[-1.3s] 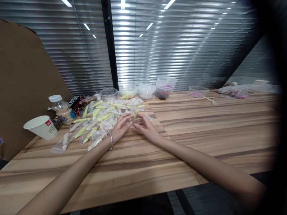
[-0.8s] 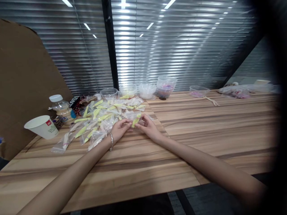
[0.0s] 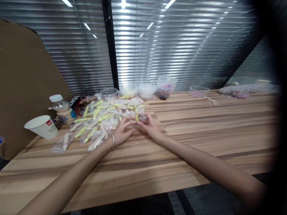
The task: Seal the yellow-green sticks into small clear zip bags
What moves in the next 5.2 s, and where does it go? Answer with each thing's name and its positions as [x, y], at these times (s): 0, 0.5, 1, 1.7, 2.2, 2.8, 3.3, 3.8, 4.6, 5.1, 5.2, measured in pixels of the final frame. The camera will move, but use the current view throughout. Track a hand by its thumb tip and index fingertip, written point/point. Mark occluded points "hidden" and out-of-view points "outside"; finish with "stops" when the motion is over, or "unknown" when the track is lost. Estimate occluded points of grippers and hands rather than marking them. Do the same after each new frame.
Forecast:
zip bag of yellow-green sticks: [137, 117] [134, 121] [137, 119] [135, 120] [136, 121] [134, 116] [136, 116] [135, 121] [134, 128] hidden hidden
zip bag of beige sticks: hidden hidden hidden hidden hidden hidden hidden hidden [123, 110] [128, 108] [124, 103]
left hand: [135, 129]/[137, 122] [132, 123]/[130, 121] [133, 124]/[134, 120] [133, 124]/[132, 122] [133, 125]/[132, 121] [122, 117]/[119, 111] [116, 118]/[113, 112] [117, 117]/[114, 111] [119, 115]/[115, 109] [123, 106]/[123, 107] [120, 101]/[121, 104]
right hand: [139, 123]/[139, 114] [140, 121]/[143, 110] [137, 125]/[137, 115] [138, 123]/[137, 116] [144, 117]/[143, 116] [141, 118]/[143, 120] [143, 116]/[141, 117] [143, 116]/[142, 117] [140, 120]/[139, 120] [135, 103]/[134, 103] [129, 96]/[128, 99]

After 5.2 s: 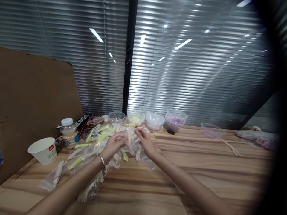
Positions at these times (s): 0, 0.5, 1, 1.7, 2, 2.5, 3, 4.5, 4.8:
clear plastic bowl: [117, 118] [115, 118] [117, 119] [136, 169] [138, 193] stops
zip bag of beige sticks: [130, 138] [106, 121] [102, 111] [133, 135] [121, 123] [138, 142] [121, 139] [135, 174] [136, 173]
empty clear zip bag: [149, 162] [149, 162] [149, 162] [151, 157] [153, 154] [145, 159] hidden hidden hidden
left hand: [127, 138]/[127, 139] [106, 122]/[105, 122] [100, 113]/[99, 114] [128, 136]/[126, 128] [117, 127]/[111, 116] [133, 141]/[131, 128] [118, 140]/[117, 136] [134, 170]/[134, 164] [135, 170]/[135, 163]
right hand: [137, 132]/[135, 133] [122, 122]/[118, 120] [131, 127]/[129, 129] [151, 182]/[152, 176] [165, 164]/[166, 163] [156, 164]/[152, 162] outside/[147, 179] [149, 142]/[149, 140] [146, 147]/[148, 144]

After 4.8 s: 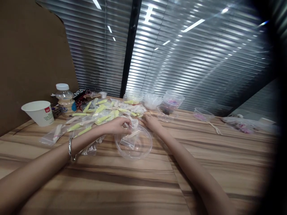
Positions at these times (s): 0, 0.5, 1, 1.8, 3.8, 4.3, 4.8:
zip bag of yellow-green sticks: hidden [140, 116] [136, 119] [125, 137] [120, 132] hidden hidden
zip bag of yellow-green sticks: hidden hidden hidden hidden hidden [116, 113] [121, 102]
left hand: [132, 132]/[132, 128] [130, 129]/[133, 127] [128, 117]/[132, 126] [126, 131]/[129, 129] unknown
right hand: [142, 120]/[144, 118] [141, 120]/[144, 118] [143, 112]/[139, 111] [137, 123]/[136, 122] [134, 116]/[127, 115] [130, 124]/[124, 115] [134, 114]/[132, 108]

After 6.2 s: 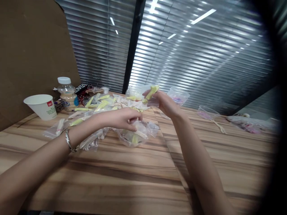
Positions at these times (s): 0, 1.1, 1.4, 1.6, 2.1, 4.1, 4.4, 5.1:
zip bag of yellow-green sticks: [151, 94] [130, 123] [130, 126] [130, 126] [130, 126] hidden hidden hidden
zip bag of yellow-green sticks: hidden [115, 110] [124, 104] [133, 98] [134, 110] [137, 126] [137, 126] hidden
left hand: [137, 129]/[138, 123] [116, 118]/[114, 110] unknown
right hand: [151, 95]/[143, 96] [134, 126]/[126, 118] [142, 108]/[137, 104] [142, 105]/[137, 99] [151, 102]/[150, 98] [144, 112]/[142, 109] [144, 117]/[142, 113] [146, 119]/[141, 116]

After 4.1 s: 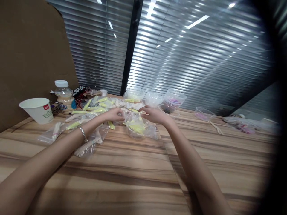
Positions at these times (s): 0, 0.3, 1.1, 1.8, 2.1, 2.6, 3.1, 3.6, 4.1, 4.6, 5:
clear plastic bowl: [137, 127] [137, 127] [137, 127] [137, 131] [136, 131] [133, 130] [133, 130] [133, 130] [133, 130] [133, 130] [130, 133]
zip bag of yellow-green and beige sticks: hidden hidden hidden hidden [135, 107] [147, 98] [144, 102] [141, 113] [141, 117] [143, 118] [143, 119]
left hand: [126, 117]/[123, 116] [128, 120]/[131, 117] [146, 128]/[150, 117] [145, 127]/[142, 129] [146, 131]/[144, 133] [128, 96]/[129, 96] [134, 97]/[134, 92] [138, 113]/[138, 105] [131, 114]/[132, 105] [131, 117]/[134, 113] [136, 116]/[138, 103]
right hand: [142, 114]/[140, 111] [142, 119]/[140, 115] [144, 121]/[139, 118] [136, 115]/[137, 103] [136, 111]/[136, 102] [150, 99]/[149, 94] [148, 102]/[144, 96] [143, 117]/[141, 108] [144, 119]/[141, 110] unknown

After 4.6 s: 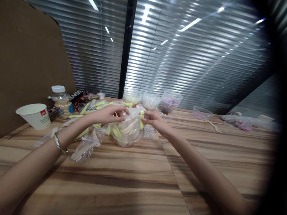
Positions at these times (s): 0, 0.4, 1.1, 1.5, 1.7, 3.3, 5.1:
clear plastic bowl: [126, 133] [125, 136] [119, 142] [113, 146] [111, 150] [123, 122] [123, 122]
left hand: [126, 120]/[129, 116] [131, 118]/[133, 106] [128, 129]/[123, 126] [128, 149]/[139, 126] [123, 162]/[137, 131] [123, 115]/[127, 107] [122, 117]/[121, 116]

